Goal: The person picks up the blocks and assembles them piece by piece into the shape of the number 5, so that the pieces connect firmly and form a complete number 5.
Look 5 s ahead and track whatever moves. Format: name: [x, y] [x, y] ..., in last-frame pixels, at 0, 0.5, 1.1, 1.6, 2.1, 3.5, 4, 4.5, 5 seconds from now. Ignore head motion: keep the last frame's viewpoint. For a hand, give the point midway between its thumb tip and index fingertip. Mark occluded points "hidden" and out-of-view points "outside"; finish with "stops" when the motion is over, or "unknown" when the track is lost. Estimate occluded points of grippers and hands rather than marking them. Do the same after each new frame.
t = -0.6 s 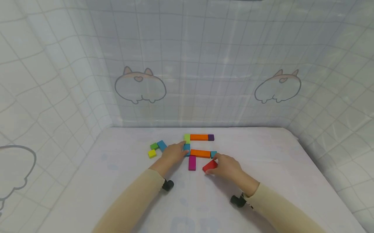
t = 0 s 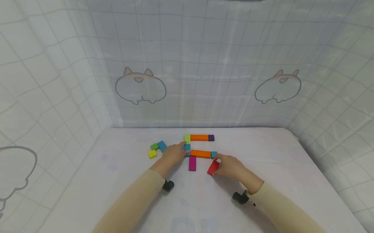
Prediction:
left hand: [182, 148] [182, 148] [182, 148] [182, 148] [182, 148] [182, 148] [182, 148] [181, 147] [171, 145]
right hand: [209, 169] [210, 170] [211, 169] [211, 168] [212, 168] [213, 167] [213, 167] [213, 166] [207, 161]

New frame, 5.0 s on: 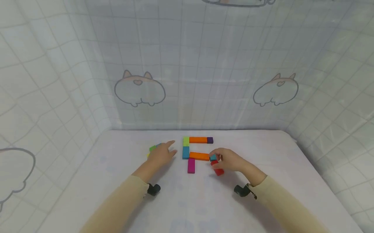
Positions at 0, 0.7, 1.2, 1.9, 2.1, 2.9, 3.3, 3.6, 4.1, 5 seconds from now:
magenta rectangular block: [191, 166] [191, 166] [192, 166] [193, 167] [195, 169] [204, 177] [208, 179] [211, 182] [211, 182] [216, 185]
blue rectangular block: [161, 148] [161, 148] [162, 148] [165, 152] [167, 154] [174, 165] [179, 171] [183, 175] [183, 176] [190, 182]
left hand: [170, 147] [156, 147] [153, 149] [157, 153] [159, 155] [167, 167] [173, 173] [176, 177] [178, 178] [186, 185]
right hand: [206, 163] [190, 162] [186, 166] [187, 169] [189, 171] [198, 179] [203, 182] [205, 184] [206, 185] [211, 188]

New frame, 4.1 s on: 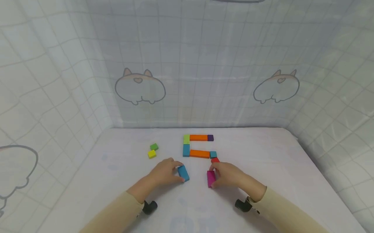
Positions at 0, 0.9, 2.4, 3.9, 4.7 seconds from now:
blue rectangular block: [183, 173] [190, 179] [196, 183] stops
left hand: [179, 175] [186, 182] [190, 185] stops
right hand: [206, 182] [211, 185] stops

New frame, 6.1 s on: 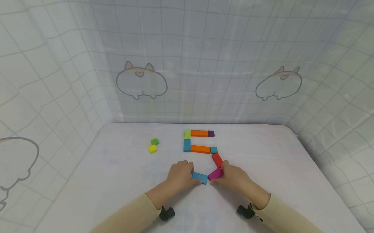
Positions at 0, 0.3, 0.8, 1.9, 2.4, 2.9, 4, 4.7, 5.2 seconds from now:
yellow cube: [153, 149] [153, 149] [153, 149] hidden [153, 148] [153, 148] [163, 157] [173, 166] [179, 169]
left hand: [192, 181] [192, 180] [186, 173] [157, 152] [148, 149] [145, 149] [155, 160] [167, 169] [172, 174]
right hand: [212, 179] [212, 178] [210, 173] [195, 177] [193, 180] stops

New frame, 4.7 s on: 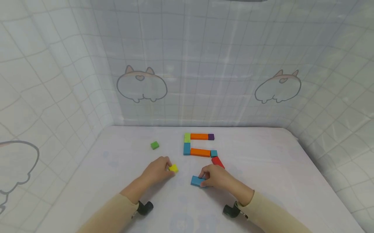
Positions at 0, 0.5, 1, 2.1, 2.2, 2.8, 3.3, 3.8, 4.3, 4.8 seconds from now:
yellow cube: [174, 169] [179, 172] [183, 174] [187, 176] stops
left hand: [167, 173] [173, 177] [177, 179] [181, 179] [182, 179] [182, 179] [183, 179] [175, 167] [160, 153] [150, 147]

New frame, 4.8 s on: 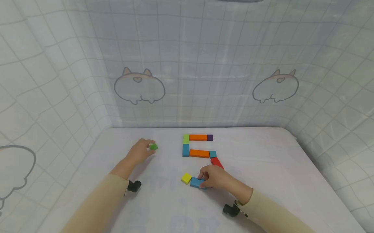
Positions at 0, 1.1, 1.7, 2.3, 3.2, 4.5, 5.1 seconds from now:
green cube: [154, 147] [154, 148] [161, 156] [169, 163] [178, 170] stops
left hand: [149, 148] [148, 150] [156, 158] [164, 166] [174, 174] stops

